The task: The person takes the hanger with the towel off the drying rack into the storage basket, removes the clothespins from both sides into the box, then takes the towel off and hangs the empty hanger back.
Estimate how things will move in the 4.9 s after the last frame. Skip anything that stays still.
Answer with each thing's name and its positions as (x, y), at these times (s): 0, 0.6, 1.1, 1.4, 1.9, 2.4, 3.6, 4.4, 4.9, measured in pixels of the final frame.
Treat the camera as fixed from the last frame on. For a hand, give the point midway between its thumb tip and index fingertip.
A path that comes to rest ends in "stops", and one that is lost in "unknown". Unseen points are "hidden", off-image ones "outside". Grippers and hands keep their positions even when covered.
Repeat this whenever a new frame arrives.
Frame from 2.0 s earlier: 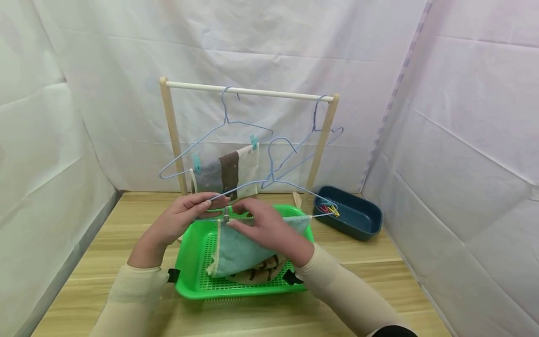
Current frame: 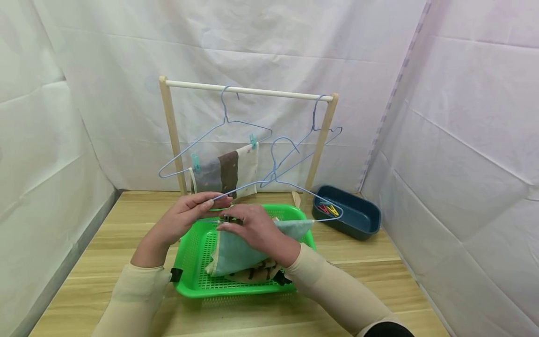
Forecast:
gray clothespin: (225, 219) (225, 215) (229, 211) (247, 205) (282, 197) (335, 169) hidden hidden hidden
teal and cream towel: (240, 252) (239, 250) (240, 247) (245, 243) (249, 240) stops
right hand: (216, 225) (218, 219) (224, 214) (238, 210) (273, 200) (326, 167) (342, 202) (343, 213) (341, 213)

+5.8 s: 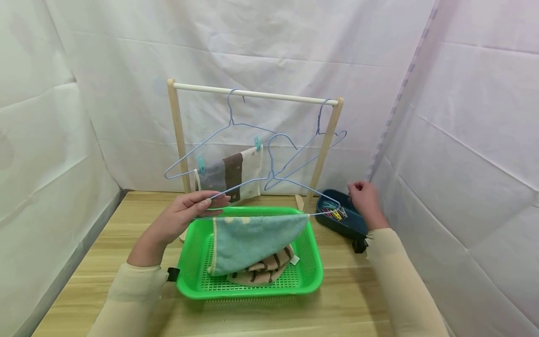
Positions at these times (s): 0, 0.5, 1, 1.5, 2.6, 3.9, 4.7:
teal and cream towel: (251, 240) (251, 239) (251, 240) (250, 241) (250, 241) (251, 226) (256, 228)
right hand: (351, 187) (346, 183) (284, 210) (258, 225) (257, 225) (260, 206) (264, 198)

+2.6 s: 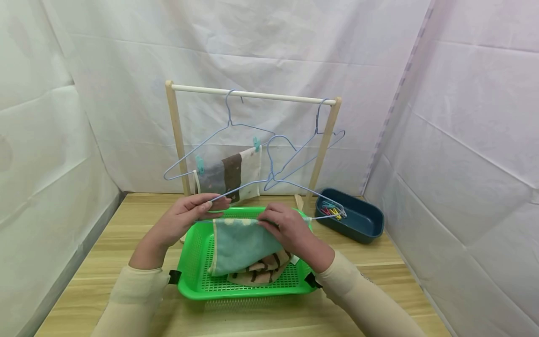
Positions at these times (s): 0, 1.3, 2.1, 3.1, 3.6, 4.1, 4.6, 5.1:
teal and cream towel: (250, 242) (250, 226) (256, 228) (261, 219) (266, 214) (270, 209) (276, 216) (264, 230)
right hand: (256, 225) (260, 206) (263, 198) (269, 186) (275, 176) (281, 166) (283, 165) (266, 189)

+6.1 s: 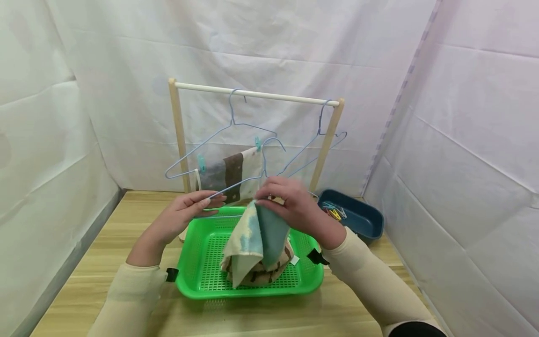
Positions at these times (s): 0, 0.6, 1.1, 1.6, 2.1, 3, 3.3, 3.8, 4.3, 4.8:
blue wire hanger: (264, 176) (264, 175) (264, 175) (262, 173) (252, 170) (222, 128) (232, 123) (260, 113) (277, 116) (284, 126)
teal and cream towel: (257, 241) (258, 260) stops
left hand: (214, 200) (214, 200) (212, 200) (210, 199) (193, 199) (167, 168) (178, 158) (211, 141) (233, 140) (242, 149)
right hand: (256, 204) (270, 249) (269, 266) (274, 262) (283, 253) (285, 254) stops

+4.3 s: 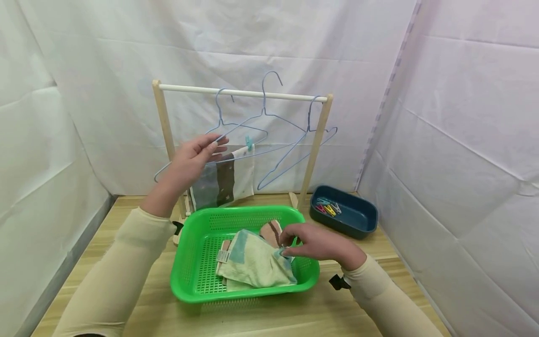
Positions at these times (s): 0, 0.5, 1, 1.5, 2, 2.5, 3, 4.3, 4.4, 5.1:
blue wire hanger: (264, 114) (273, 124) (278, 130) (284, 129) stops
blue wire hanger: (221, 124) (221, 124) (221, 124) (221, 124) (221, 124) (221, 124) (222, 123) (221, 119) (220, 118) (212, 109)
left hand: (221, 140) (231, 149) (237, 154) (234, 156) (217, 163) (174, 148) (182, 157) (180, 153) (178, 152) (167, 148)

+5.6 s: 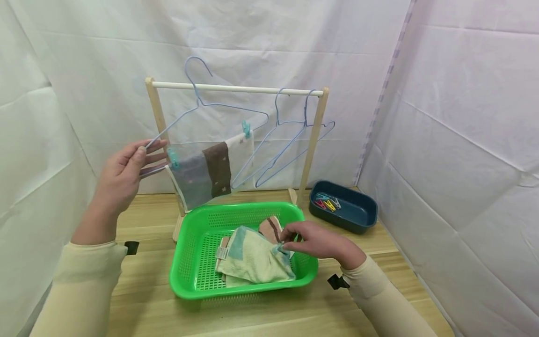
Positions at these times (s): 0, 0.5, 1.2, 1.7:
blue wire hanger: (200, 104) (186, 104) (192, 126) (202, 136)
gray, brown and white striped towel: (215, 171) (209, 177) (208, 203) (212, 208)
turquoise clothespin: (174, 159) (161, 165) (153, 184) (158, 191)
turquoise clothespin: (247, 129) (243, 130) (250, 159) (260, 173)
left hand: (151, 146) (132, 152) (123, 170) (130, 173)

